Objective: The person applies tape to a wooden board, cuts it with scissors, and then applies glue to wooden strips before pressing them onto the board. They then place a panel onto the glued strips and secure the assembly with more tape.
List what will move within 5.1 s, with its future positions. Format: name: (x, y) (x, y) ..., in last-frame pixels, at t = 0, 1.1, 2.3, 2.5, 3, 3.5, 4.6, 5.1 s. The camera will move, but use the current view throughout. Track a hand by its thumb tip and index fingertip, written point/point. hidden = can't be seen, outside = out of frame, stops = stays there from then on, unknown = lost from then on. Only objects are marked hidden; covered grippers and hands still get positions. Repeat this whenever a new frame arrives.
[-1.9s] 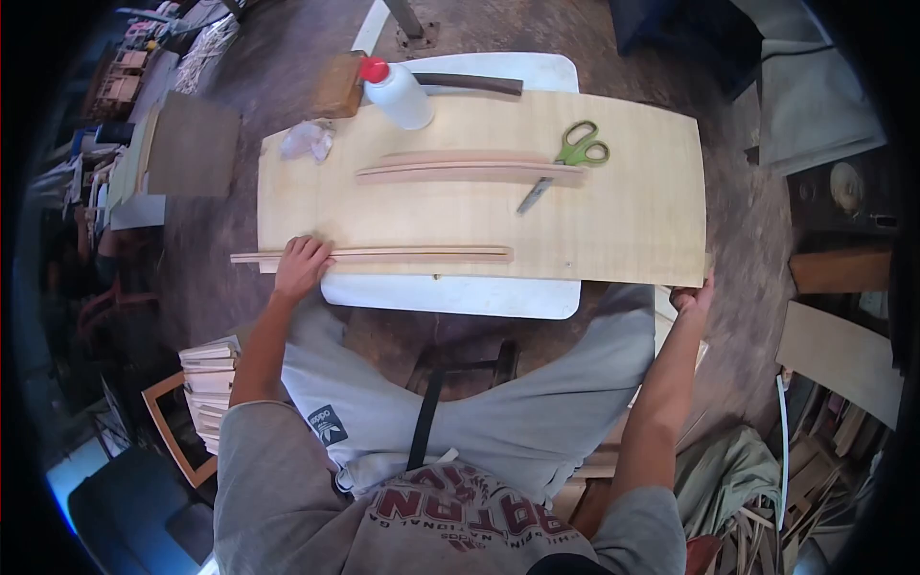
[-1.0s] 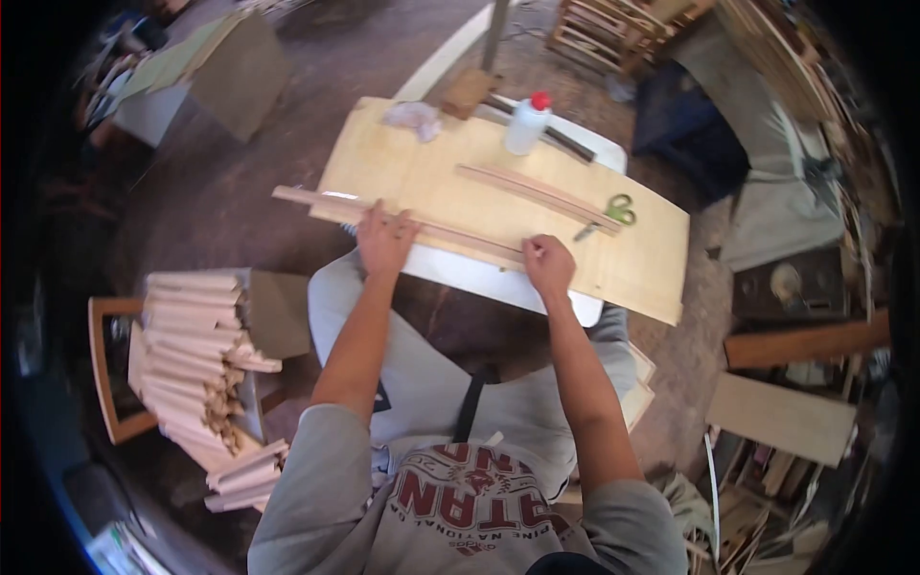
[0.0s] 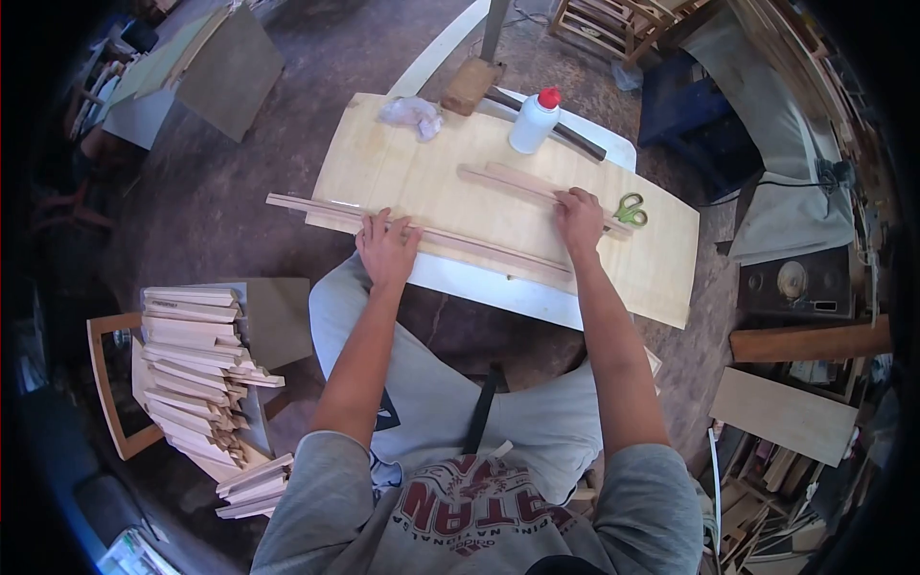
grooved wooden strip: (556, 194) (626, 310) (627, 293) (625, 291) (622, 288) (619, 287) (617, 289) (631, 296)
left hand: (418, 233)/(405, 221) (432, 232)/(403, 219) (432, 231)/(415, 217) (430, 231)/(415, 222) (428, 228)/(414, 222) (432, 230)/(416, 223) (435, 233)/(423, 227) (427, 235)/(423, 228)
right hand: (557, 204)/(560, 192) (647, 342)/(659, 330) (632, 308)/(625, 284) (630, 304)/(624, 285) (626, 300)/(618, 282) (623, 299)/(615, 282) (623, 296)/(617, 282) (557, 180)/(574, 153)

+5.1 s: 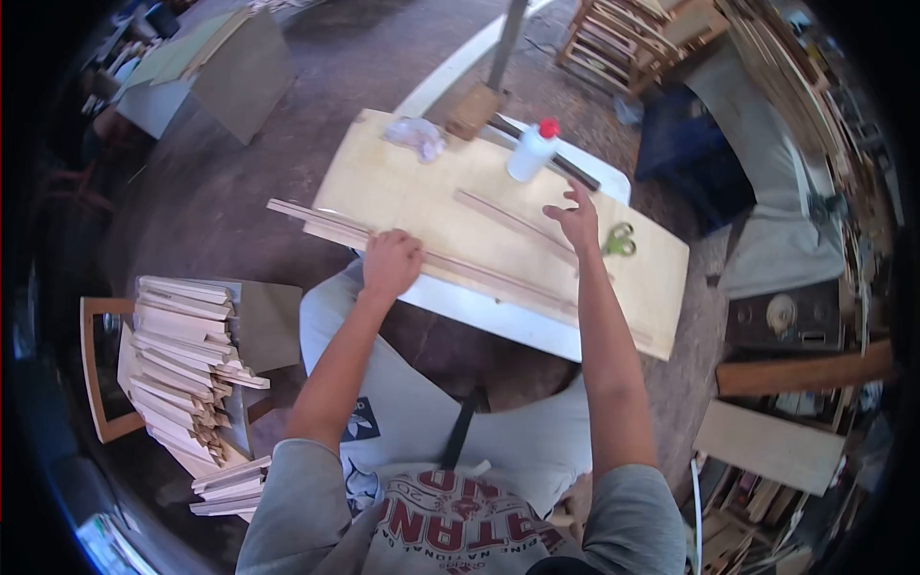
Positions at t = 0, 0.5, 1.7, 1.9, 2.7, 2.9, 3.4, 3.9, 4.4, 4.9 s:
white glue bottle with red cap: (533, 151) (546, 152) (461, 212) (461, 220) (450, 221) (449, 227) (503, 257) (503, 262) (502, 264) (507, 258)
green-handled scissors: (612, 244) (612, 244) (612, 244) (612, 244) (612, 244) (612, 244) (612, 244) (607, 249) (622, 255) (588, 317)
left hand: (420, 254)/(417, 247) (411, 254)/(414, 248) (424, 246)/(411, 222) (443, 244)/(425, 208) (468, 236)/(441, 204) (473, 242)/(444, 213) (512, 284)/(493, 234) (509, 285)/(490, 238) stops
right hand: (550, 209)/(569, 183) (547, 159)/(538, 155) (444, 240)/(474, 208) (445, 245)/(476, 214) (610, 279)/(617, 275) (613, 280)/(622, 273) (611, 281)/(621, 272) (631, 254)/(630, 237) (643, 269)/(644, 258) (577, 347)/(578, 333)

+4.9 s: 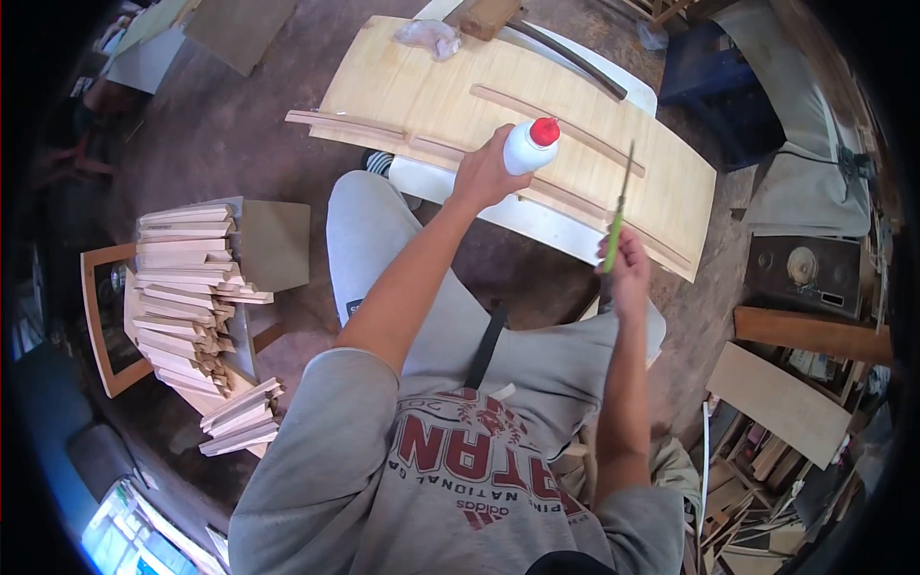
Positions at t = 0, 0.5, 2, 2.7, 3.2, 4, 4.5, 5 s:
green-handled scissors: (620, 213) (586, 214) (582, 173) (624, 155) (606, 175) (608, 164) (609, 163) (593, 170)
right hand: (608, 245)/(608, 230) (554, 247)/(584, 226) (577, 213)/(598, 196) (608, 186)/(618, 191) (611, 216)/(634, 194) (623, 205)/(641, 176) (624, 201)/(636, 177) (595, 216)/(624, 188)

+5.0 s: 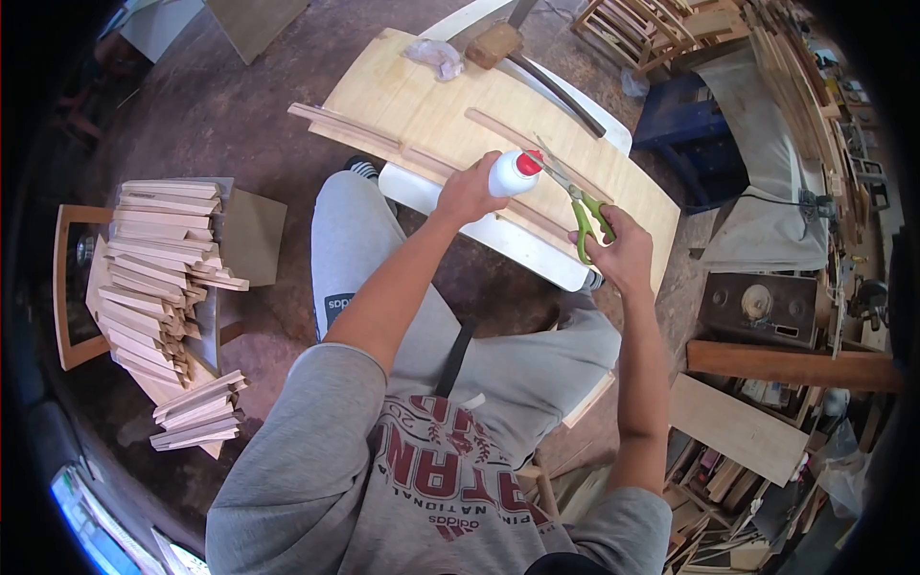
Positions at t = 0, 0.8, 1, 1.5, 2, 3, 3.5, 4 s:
green-handled scissors: (575, 196) (571, 194) (573, 194) (591, 181) (558, 188) (541, 187) stops
right hand: (574, 234)/(601, 213) (570, 229)/(593, 213) (577, 227)/(597, 215) (581, 217)/(608, 204) (543, 224)/(575, 215) (510, 212)/(541, 214) (508, 208)/(541, 211) (506, 205)/(539, 212)

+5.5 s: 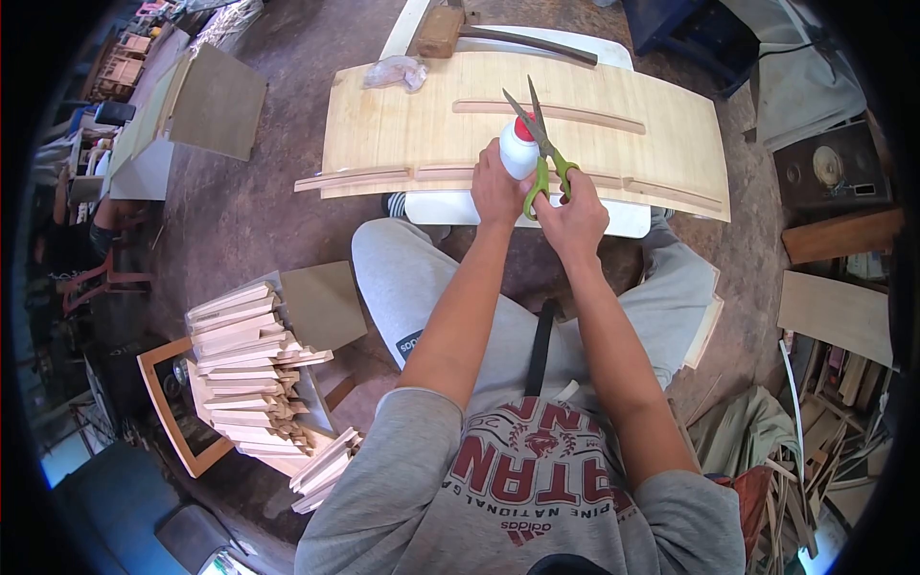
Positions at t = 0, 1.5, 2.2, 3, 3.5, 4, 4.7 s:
green-handled scissors: (546, 148) (545, 145) (549, 146) (550, 145) (550, 145) (563, 139) (548, 152)
right hand: (524, 188)/(565, 177) (523, 182)/(563, 183) (533, 184)/(571, 178) (533, 183)/(574, 182) (531, 182)/(573, 192) (550, 169)/(580, 182) (547, 195)/(569, 182)

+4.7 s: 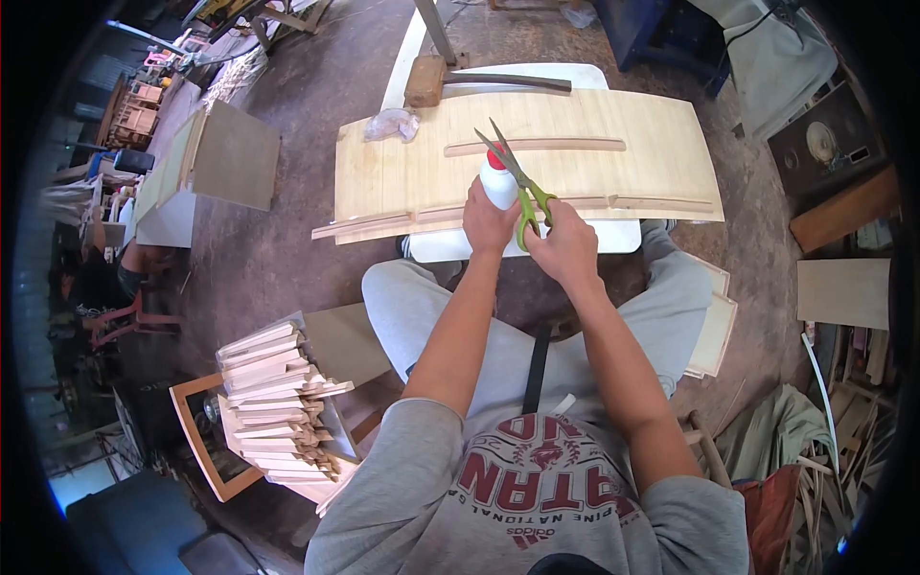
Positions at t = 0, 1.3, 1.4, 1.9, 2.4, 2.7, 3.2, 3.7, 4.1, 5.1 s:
green-handled scissors: (523, 184) (520, 178) (517, 177) (517, 175) (520, 176) (518, 173) (517, 174) (517, 172) (584, 141) (525, 105)
left hand: (520, 201)/(484, 178) (522, 200)/(484, 177) (521, 200)/(484, 177) (520, 199)/(485, 176) (520, 204)/(486, 176) (520, 202)/(485, 175) (520, 202)/(486, 175) (520, 202)/(487, 176) (521, 202)/(484, 176) (479, 224)/(454, 197)
right hand: (526, 224)/(547, 209) (518, 217)/(546, 206) (515, 217)/(544, 203) (515, 213)/(544, 202) (514, 213)/(545, 216) (523, 214)/(549, 205) (520, 215)/(548, 211) (515, 211)/(544, 207) (582, 174)/(595, 180) (504, 222)/(499, 181)

